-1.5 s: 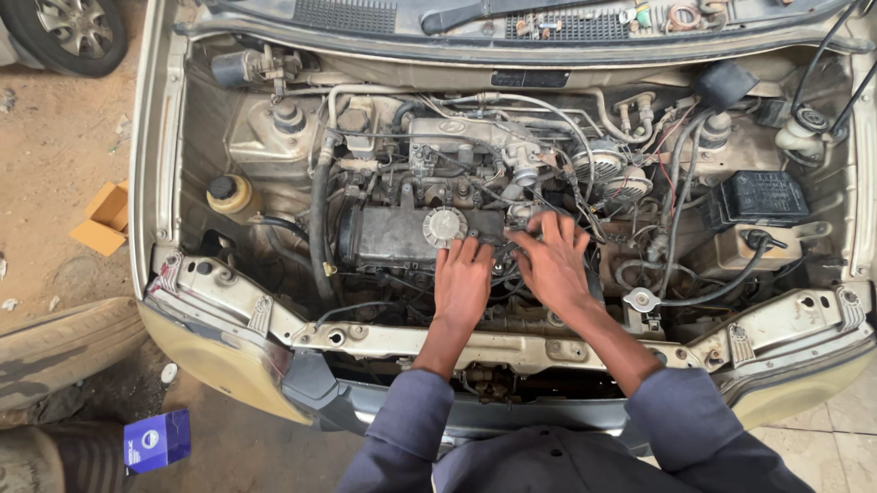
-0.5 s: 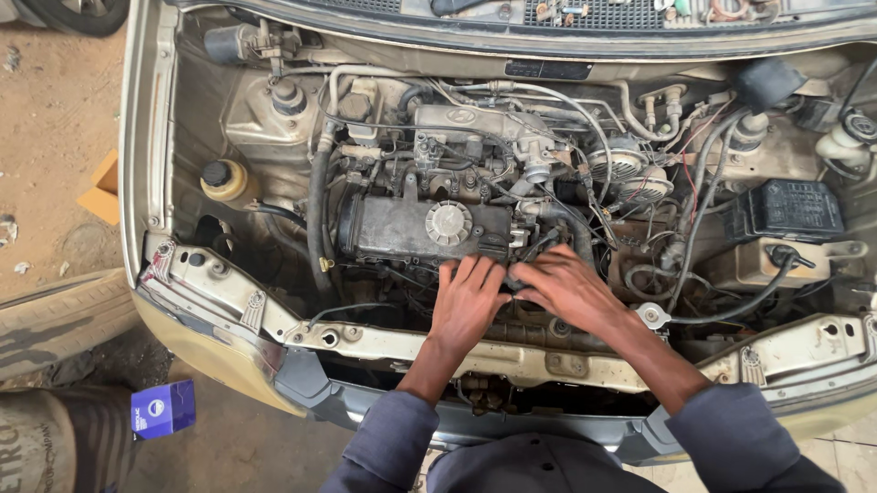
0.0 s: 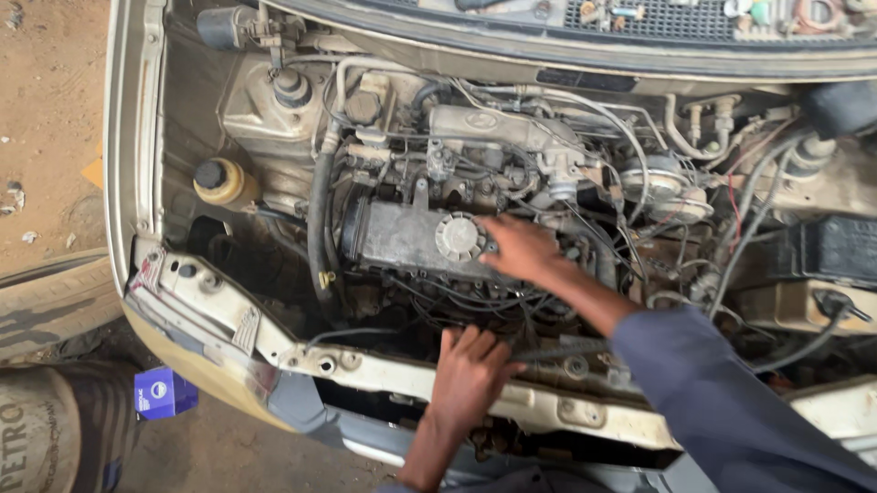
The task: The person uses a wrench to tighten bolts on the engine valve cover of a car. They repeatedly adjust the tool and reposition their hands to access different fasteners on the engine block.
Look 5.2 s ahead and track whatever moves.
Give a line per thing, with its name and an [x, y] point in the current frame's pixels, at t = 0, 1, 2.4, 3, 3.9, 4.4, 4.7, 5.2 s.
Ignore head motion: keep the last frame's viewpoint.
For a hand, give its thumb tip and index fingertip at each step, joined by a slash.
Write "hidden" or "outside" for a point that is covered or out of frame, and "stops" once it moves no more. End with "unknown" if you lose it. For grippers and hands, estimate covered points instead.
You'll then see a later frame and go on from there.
round silver metal cap: [459, 237] [507, 230] [558, 201] [553, 202] [559, 198] [558, 218] [538, 150] [549, 145]
dark T-handle socket wrench: [541, 353] [521, 369] [511, 398] [501, 380] [512, 362] [515, 364] [517, 362] [514, 357]
left hand: [521, 369]/[501, 364] [501, 382]/[482, 382] [492, 416]/[475, 403] [483, 402]/[464, 392] [497, 380]/[472, 377] [502, 376]/[476, 378] [507, 373]/[482, 374] [505, 363]/[481, 360]
right hand: [484, 260]/[482, 218] [544, 226]/[502, 225] [572, 201]/[563, 212] [550, 195]/[567, 201] [585, 180]/[554, 197] [541, 215]/[578, 204] [519, 181]/[537, 128] [533, 173]/[539, 126]

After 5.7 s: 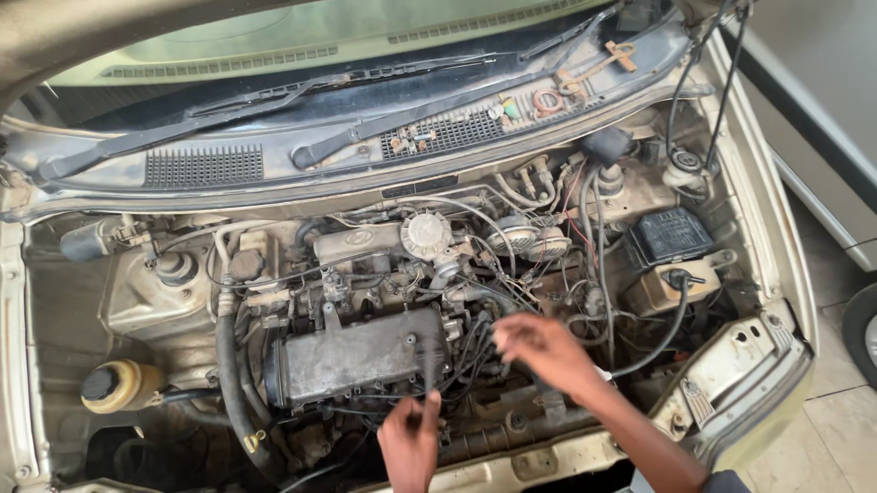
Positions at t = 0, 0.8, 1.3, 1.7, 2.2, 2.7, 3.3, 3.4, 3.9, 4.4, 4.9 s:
dark T-handle socket wrench: [430, 373] [421, 334] [440, 324] [428, 317] [421, 322] [463, 290] [449, 327] [449, 331] [402, 321] [391, 330] [362, 352]
left hand: [433, 398]/[423, 428] [390, 370]/[374, 357] [431, 359]/[437, 361] [450, 366]/[460, 358] [417, 377]/[393, 354] [392, 411]/[383, 393] [388, 409]/[354, 383] [380, 413]/[347, 389] [322, 422]/[296, 403] [305, 457]/[287, 444] [267, 489]/[254, 477]
right hand: [495, 336]/[490, 320] [472, 322]/[458, 316] [460, 307]/[471, 270] [447, 324]/[434, 307] [467, 309]/[441, 309] [500, 291]/[476, 282] [475, 330]/[458, 316] [479, 334]/[460, 322] [427, 328]/[410, 316] [417, 337]/[398, 328] [385, 365]/[370, 347]

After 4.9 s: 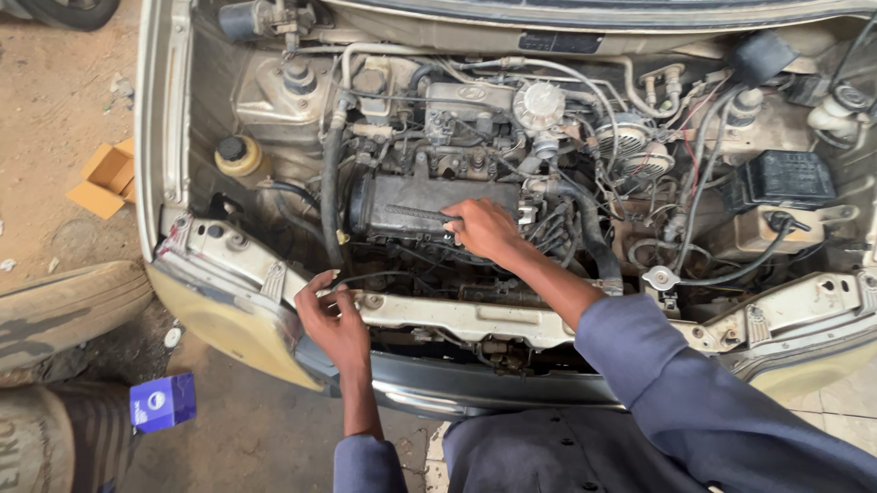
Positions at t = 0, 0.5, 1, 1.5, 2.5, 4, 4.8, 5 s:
dark T-handle socket wrench: [436, 215] [433, 214] [440, 204] [433, 212] [450, 226] [453, 237] [456, 226] [464, 239]
left hand: [339, 288]/[331, 275] [308, 314]/[296, 301] [377, 212]/[359, 178] [432, 209]/[422, 197] [470, 232]/[441, 227] [468, 227]/[449, 255] [470, 246]/[480, 263] [499, 254]/[504, 256]
right hand: [453, 231]/[443, 213] [440, 218]/[433, 206] [465, 214]/[459, 202] [445, 218]/[446, 205] [468, 239]/[469, 221] [468, 239]/[472, 222] [434, 237]/[448, 175] [451, 241]/[436, 194]

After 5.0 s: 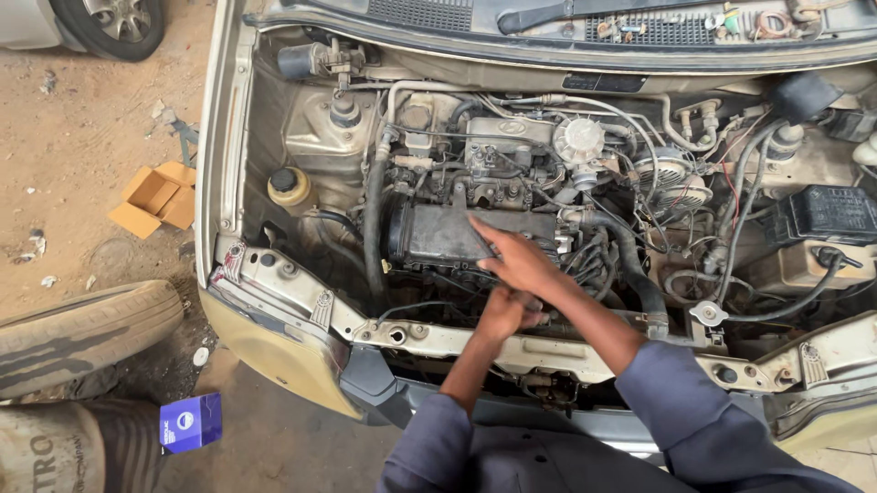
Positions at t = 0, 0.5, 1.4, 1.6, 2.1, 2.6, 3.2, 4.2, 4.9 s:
dark T-handle socket wrench: [499, 267] [481, 255] [484, 239] [493, 242] [480, 244] [496, 256] [493, 247] [499, 254] [492, 233]
left hand: [534, 282]/[538, 284] [483, 262]/[470, 253] [481, 261]/[469, 239] [476, 257]/[465, 251] [472, 254]/[454, 227] [488, 268]/[476, 263] [480, 263]/[476, 248] [487, 275]/[481, 264] [483, 267]/[476, 231]
right hand: [487, 269]/[472, 222] [503, 262]/[480, 254] [509, 246]/[490, 232] [514, 246]/[506, 226] [511, 250]/[485, 230] [498, 241]/[507, 216] [508, 254]/[504, 227] [511, 240]/[515, 222] [513, 244]/[505, 229]

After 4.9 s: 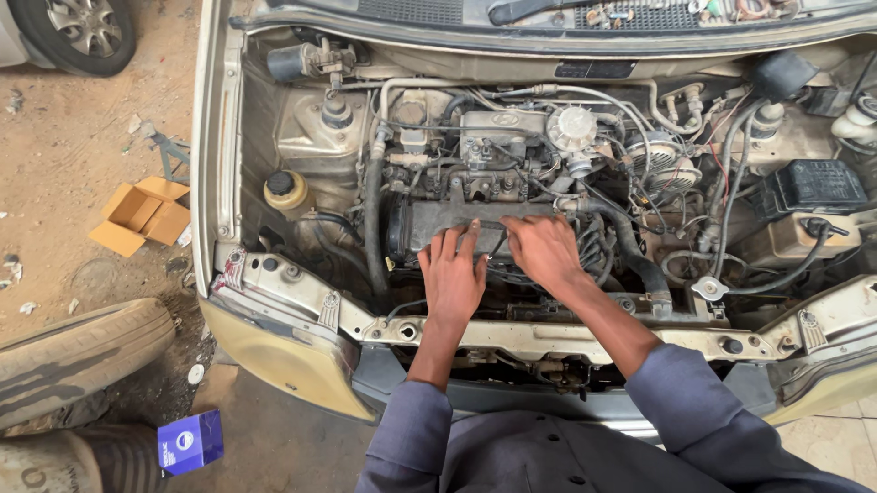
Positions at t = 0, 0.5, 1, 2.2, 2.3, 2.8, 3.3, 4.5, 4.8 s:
dark T-handle socket wrench: [491, 226] [489, 234] [486, 244] [490, 227] [483, 238] [497, 240] [488, 238] [502, 242] [498, 244]
left hand: [483, 260]/[475, 224] [481, 258]/[474, 228] [484, 252]/[474, 242] [470, 246]/[463, 221] [470, 246]/[460, 219] [495, 257]/[489, 257] [469, 251]/[465, 240] [495, 261]/[485, 258] [490, 257]/[484, 254]
right hand: [512, 235]/[503, 221] [503, 240]/[500, 227] [491, 243]/[500, 236] [513, 240]/[495, 213] [518, 241]/[491, 224] [505, 236]/[501, 214] [513, 247]/[500, 231] [517, 239]/[507, 221] [504, 244]/[501, 212]

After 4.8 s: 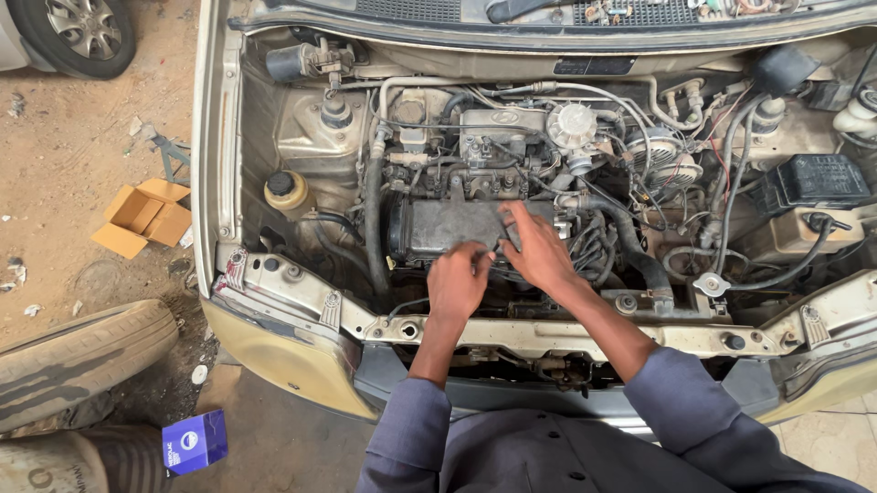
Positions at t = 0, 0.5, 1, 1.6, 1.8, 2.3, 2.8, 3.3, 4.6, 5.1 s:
left hand: [491, 256]/[485, 252] [474, 253]/[473, 240] [481, 252]/[472, 223] [480, 255]/[476, 248] [488, 262]/[478, 252] [473, 252]/[469, 243] [477, 254]/[468, 250] [474, 250]/[475, 235] [473, 256]/[468, 239] [485, 258]/[473, 222]
right hand: [504, 242]/[501, 210] [505, 249]/[501, 235] [505, 253]/[496, 242] [505, 243]/[507, 225] [497, 237]/[505, 225] [515, 244]/[497, 230] [501, 245]/[504, 237] [505, 255]/[492, 234] [501, 249]/[498, 240] [502, 245]/[500, 233]

